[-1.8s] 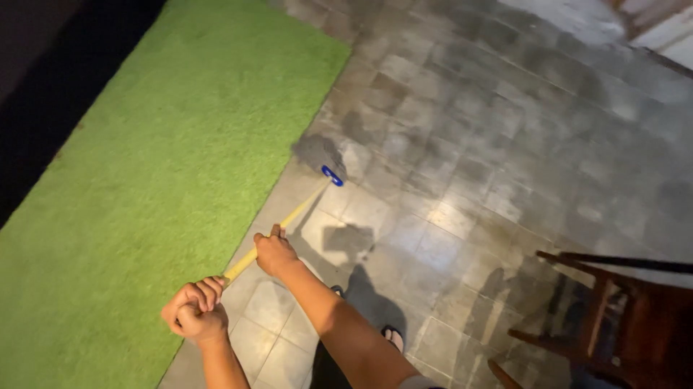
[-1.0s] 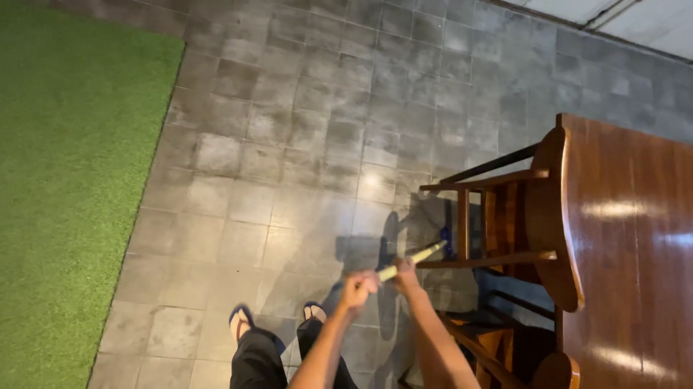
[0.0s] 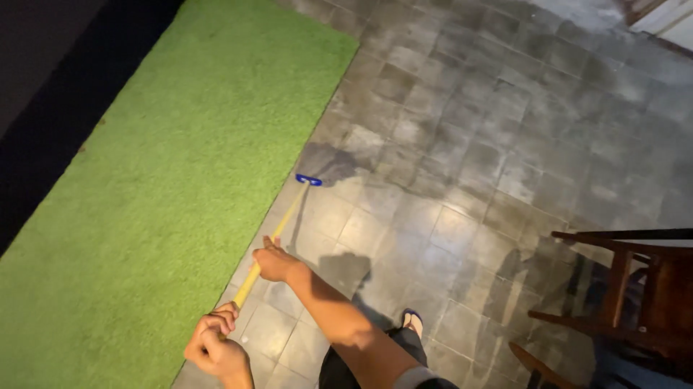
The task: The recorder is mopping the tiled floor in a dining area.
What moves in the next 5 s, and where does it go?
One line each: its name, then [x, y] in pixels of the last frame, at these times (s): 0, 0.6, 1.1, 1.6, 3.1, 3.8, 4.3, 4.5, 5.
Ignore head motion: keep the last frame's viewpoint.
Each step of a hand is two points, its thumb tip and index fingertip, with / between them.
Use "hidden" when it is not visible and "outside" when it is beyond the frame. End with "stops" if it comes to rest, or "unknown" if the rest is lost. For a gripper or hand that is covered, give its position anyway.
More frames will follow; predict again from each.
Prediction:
string mop with yellow handle: [284, 224] [374, 241] [546, 325] [455, 285] [528, 373] [279, 275] [242, 280] [310, 301] [486, 376]
left hand: [214, 324]/[226, 330] [282, 291]/[291, 304] [513, 362]/[512, 372] [391, 331]/[399, 343] outside [179, 375]/[193, 387] outside [166, 362]/[181, 379] outside
right hand: [257, 267]/[257, 261] [332, 264]/[333, 255] [495, 324]/[498, 322] [402, 291]/[412, 272] [469, 358]/[478, 357] [242, 299]/[251, 296] [206, 315]/[206, 305] [268, 318]/[269, 306] [432, 357]/[440, 356]

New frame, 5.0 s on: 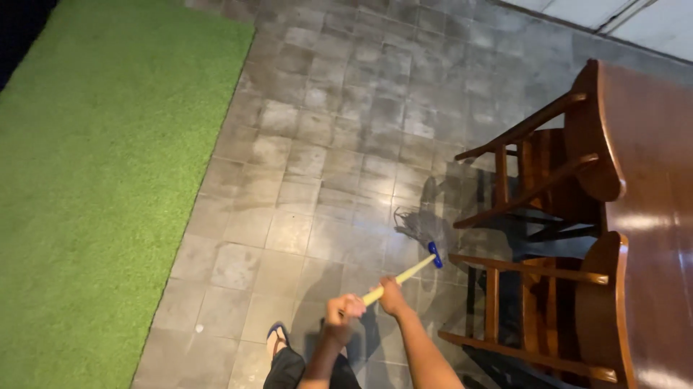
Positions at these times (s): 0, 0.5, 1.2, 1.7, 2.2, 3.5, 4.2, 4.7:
string mop with yellow handle: [407, 274] [270, 270] [180, 310] [394, 317] [415, 321] [297, 366] [353, 377] outside
left hand: [347, 297]/[352, 313] [145, 349]/[175, 351] outside [325, 314]/[331, 329] [358, 343]/[360, 363] outside outside outside
right hand: [369, 286]/[377, 284] [235, 297]/[251, 293] [140, 346]/[158, 336] [358, 316]/[360, 313] [372, 325]/[382, 328] [262, 371]/[267, 364] [318, 369]/[328, 373] outside

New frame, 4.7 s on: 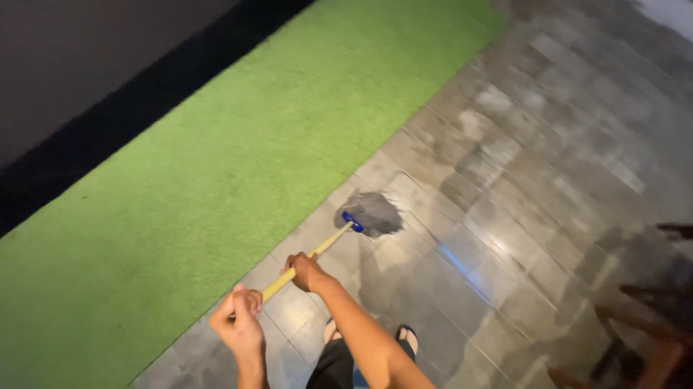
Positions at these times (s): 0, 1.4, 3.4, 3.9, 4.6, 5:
string mop with yellow handle: [322, 249] [461, 349] [257, 286] [355, 215] [231, 367] [303, 374]
left hand: [239, 288]/[251, 310] [411, 351]/[407, 371] [120, 385]/[134, 384] [304, 260]/[313, 276] outside outside
right hand: [281, 270]/[288, 271] [412, 339]/[416, 342] [201, 356]/[206, 353] [338, 255]/[336, 238] outside outside/[258, 385]

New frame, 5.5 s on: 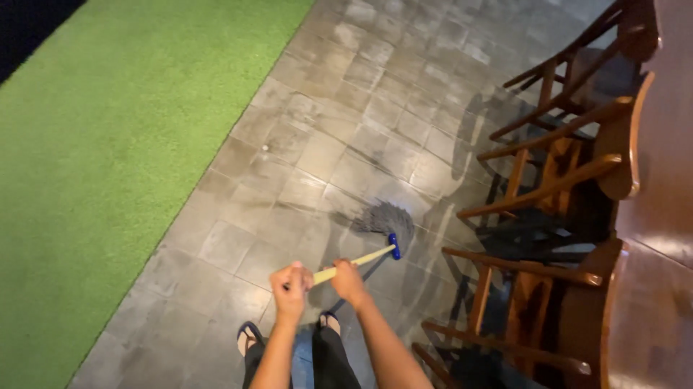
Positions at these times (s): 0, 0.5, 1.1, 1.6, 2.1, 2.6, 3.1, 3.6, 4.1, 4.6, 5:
string mop with yellow handle: [362, 260] [334, 272] [195, 270] [337, 264] [396, 294] [200, 262] [181, 277] [351, 309] [366, 316] [116, 311] [89, 325]
left hand: [297, 264]/[302, 287] [256, 297]/[264, 322] [59, 373]/outside [246, 258]/[252, 286] [335, 292]/[336, 316] [53, 334]/[74, 355] [2, 365]/[25, 385] [277, 285]/[287, 307] [313, 325]/[309, 347] outside outside
right hand: [325, 268]/[333, 268] [300, 291]/[301, 292] [163, 318]/[173, 310] [303, 274]/[305, 271] [361, 296]/[366, 297] [162, 298]/[171, 294] [133, 319]/[148, 312] [321, 306]/[321, 301] [333, 314]/[340, 312] [96, 350]/[102, 345] [57, 368]/[69, 356]

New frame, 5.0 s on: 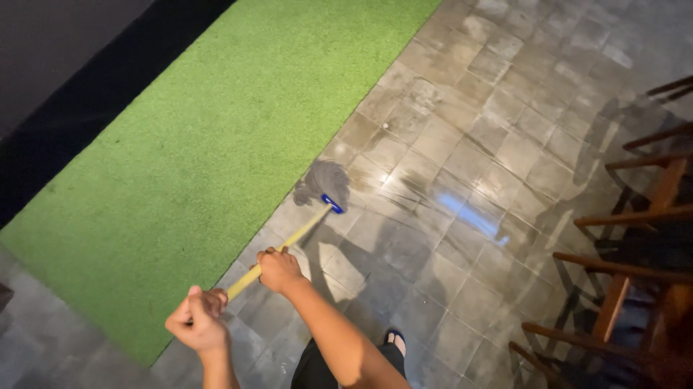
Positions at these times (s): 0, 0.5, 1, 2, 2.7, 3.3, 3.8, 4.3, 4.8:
string mop with yellow handle: [295, 238] [464, 294] [508, 334] [253, 272] [486, 373] [365, 341] [189, 329] [323, 355] outside
left hand: [192, 290]/[208, 315] [397, 269]/[396, 295] [461, 319]/[454, 341] [115, 343]/[136, 346] [425, 357]/[432, 376] [284, 371]/outside outside [164, 386]/outside outside
right hand: [256, 271]/[262, 264] [418, 296]/[419, 289] [455, 317]/[461, 322] [201, 305]/[219, 302] [433, 348]/[434, 348] [322, 342]/[327, 343] [150, 373]/[169, 361] [272, 360]/[275, 355] outside

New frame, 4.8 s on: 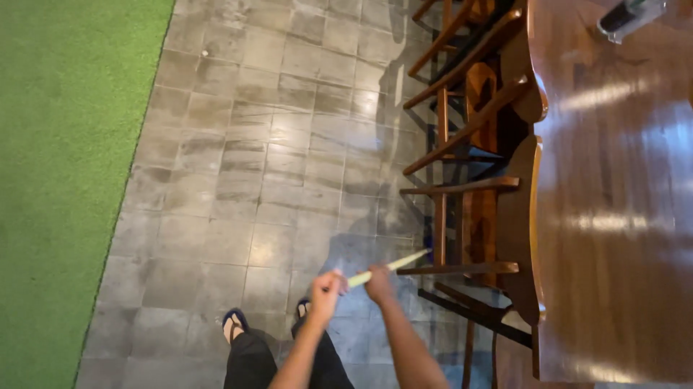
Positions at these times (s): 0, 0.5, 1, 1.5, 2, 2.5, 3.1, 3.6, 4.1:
string mop with yellow handle: [396, 265] [324, 266] [30, 356] [57, 368] [304, 324] [299, 336] outside outside outside
left hand: [339, 272]/[341, 289] [241, 302]/[245, 328] outside outside [229, 336]/[239, 358] [223, 378]/outside outside outside outside
right hand: [358, 271]/[366, 271] [291, 281]/[292, 278] outside outside [281, 325]/[282, 322] [277, 339]/[280, 336] outside outside outside/[304, 387]

